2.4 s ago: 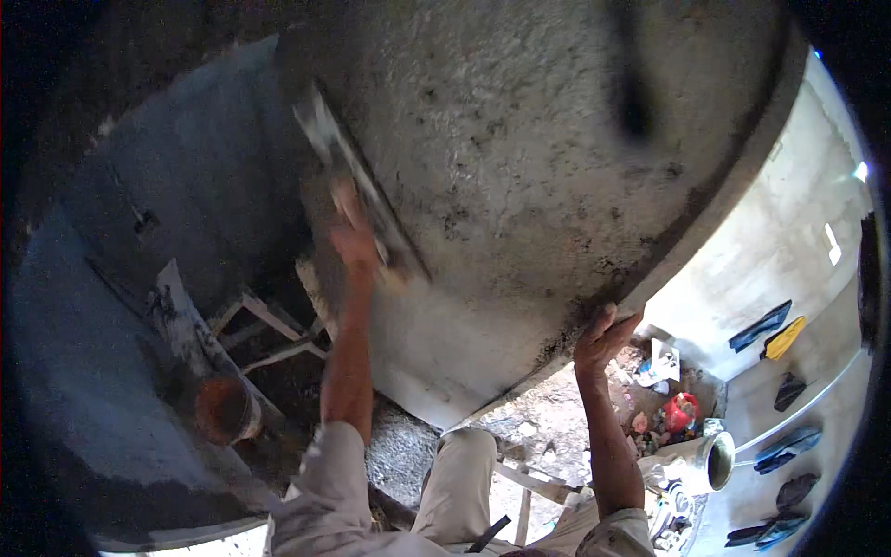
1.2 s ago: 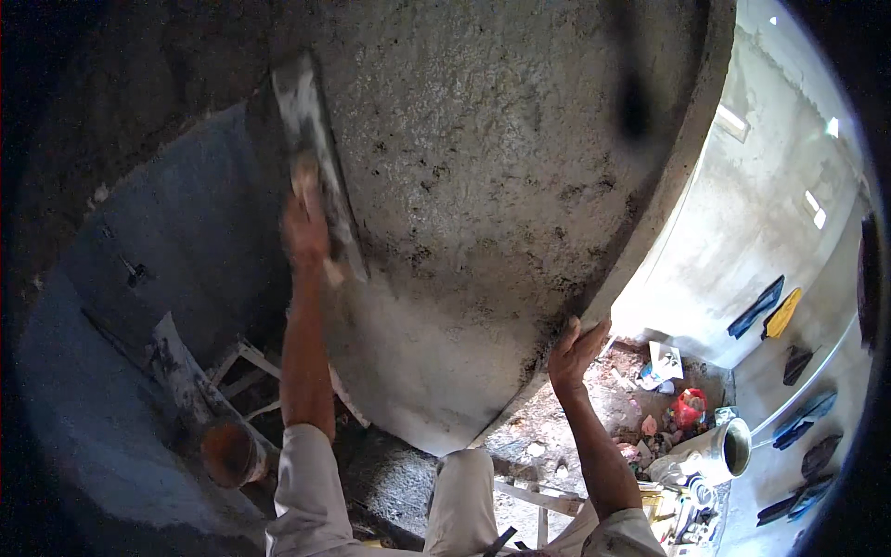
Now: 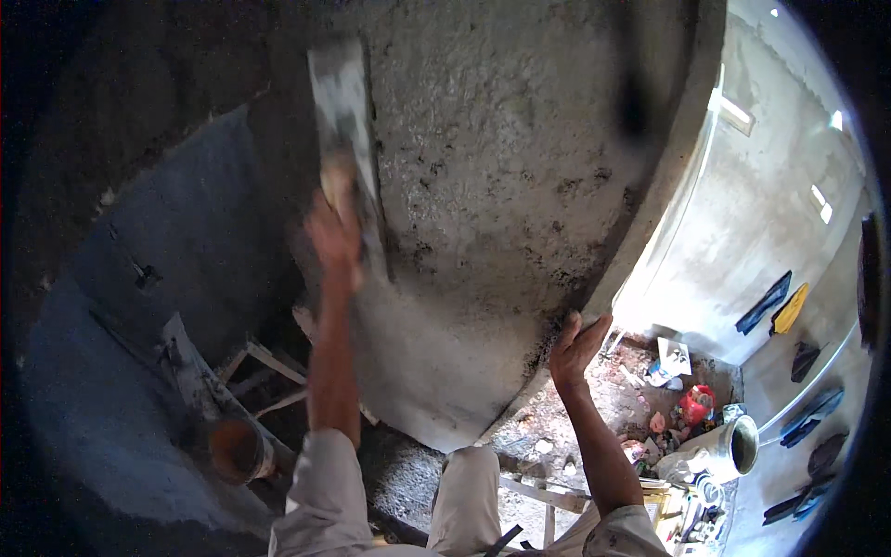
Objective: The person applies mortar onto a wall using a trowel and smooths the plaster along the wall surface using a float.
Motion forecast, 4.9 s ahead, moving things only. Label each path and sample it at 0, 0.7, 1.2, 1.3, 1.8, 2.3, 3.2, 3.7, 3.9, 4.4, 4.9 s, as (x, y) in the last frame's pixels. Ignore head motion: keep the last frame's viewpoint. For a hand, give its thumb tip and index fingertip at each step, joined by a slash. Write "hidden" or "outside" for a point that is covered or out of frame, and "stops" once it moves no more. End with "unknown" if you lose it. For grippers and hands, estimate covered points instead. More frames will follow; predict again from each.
rectangular plastering float with wooden handle: (348, 160) (382, 250) (423, 271) (429, 228) (477, 294) (554, 163) (496, 262) (530, 122) (499, 256) (416, 246) (394, 186)
left hand: (341, 190)/(319, 188) (387, 267)/(361, 258) (432, 305)/(410, 308) (433, 269)/(409, 268) (484, 330)/(458, 325) (551, 225)/(512, 186) (496, 307)/(469, 270) (543, 157)/(500, 110) (487, 299)/(461, 263) (422, 294)/(397, 263) (391, 220)/(362, 195)
right hand: (570, 312)/(603, 302) (549, 306)/(584, 284) (542, 307)/(583, 282) (545, 307)/(581, 281) (563, 319)/(585, 283) (561, 312)/(590, 272) (651, 116)/(662, 85) (688, 131)/(686, 100) (671, 124)/(674, 95) (663, 129)/(668, 104) (674, 135)/(691, 105)

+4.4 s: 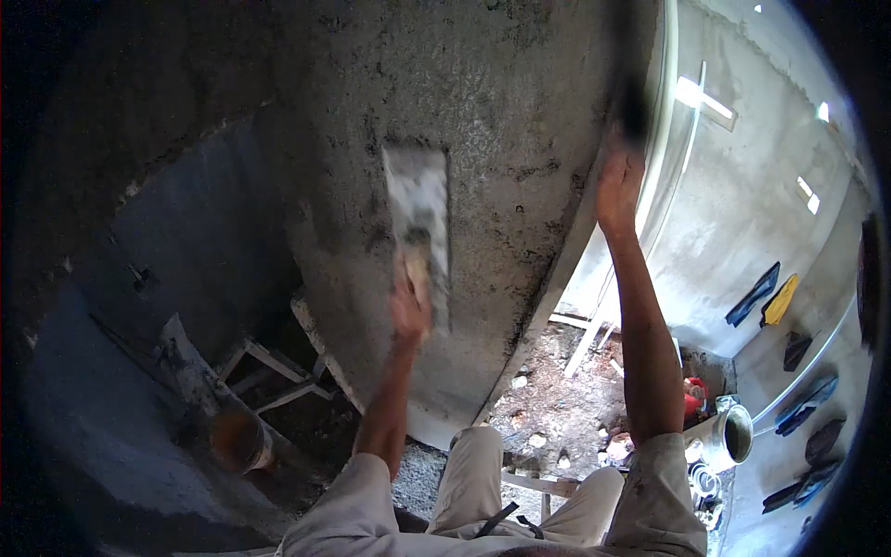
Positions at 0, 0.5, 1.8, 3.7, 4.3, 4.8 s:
rectangular plastering float with wooden handle: (419, 234) (401, 183) (353, 193) (397, 248) (444, 270) (492, 236)
left hand: (423, 276)/(402, 249) (398, 211)/(372, 190) (348, 212)/(332, 195) (391, 268)/(379, 248) (439, 297)/(420, 277) (479, 279)/(460, 248)
right hand: (620, 128)/(633, 107) (629, 133)/(652, 107) (616, 123)/(648, 100) (604, 126)/(643, 106) (596, 131)/(637, 105) (606, 121)/(642, 92)

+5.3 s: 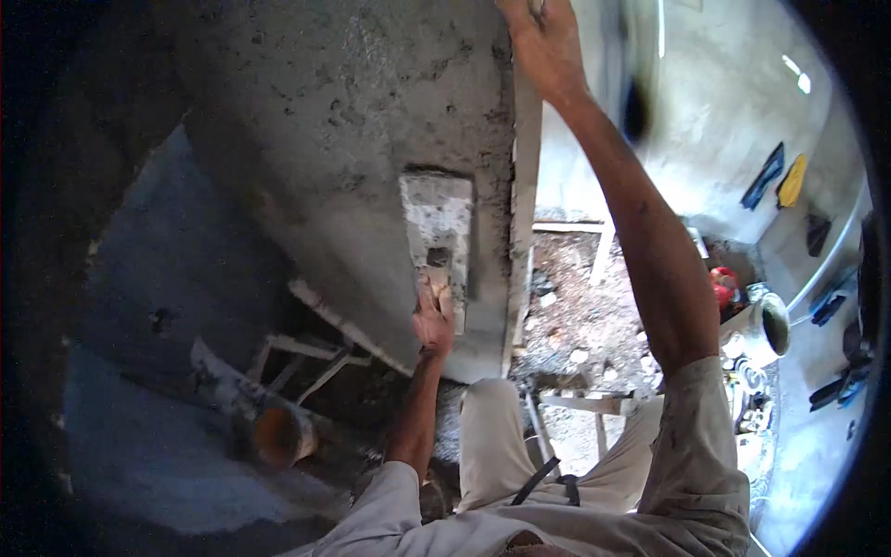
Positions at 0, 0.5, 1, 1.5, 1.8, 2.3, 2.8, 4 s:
rectangular plastering float with wooden handle: (439, 248) (462, 228) (467, 218) (482, 196) (477, 199) (474, 185) (468, 171) (442, 140)
left hand: (449, 288)/(423, 268) (469, 267)/(443, 246) (476, 256)/(452, 237) (487, 247)/(458, 224) (486, 241)/(458, 219) (482, 240)/(455, 219) (477, 224)/(444, 201) (463, 187)/(422, 164)

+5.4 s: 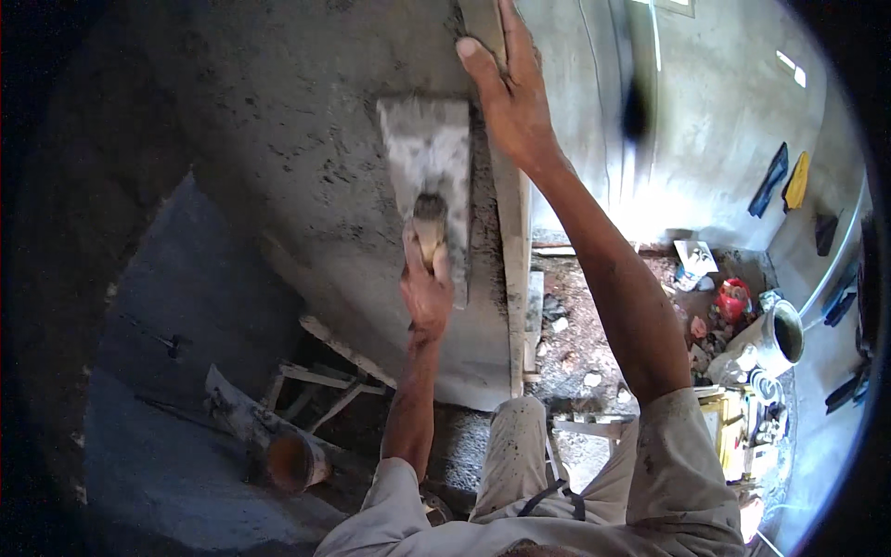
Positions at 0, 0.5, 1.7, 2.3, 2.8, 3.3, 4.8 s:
rectangular plastering float with wooden handle: (429, 198) (443, 198) (421, 169) (417, 179) (409, 178) outside (454, 258)
left hand: (442, 245)/(411, 224) (453, 246)/(417, 226) (435, 215)/(397, 196) (428, 222)/(389, 205) (423, 215)/(385, 196) outside (466, 295)/(437, 279)
right hand: (477, 43)/outside (490, 46)/(517, 3) (481, 45)/(507, 4) (472, 43)/(497, 2) (473, 50)/(500, 5) (474, 45)/(503, 2) (479, 33)/outside

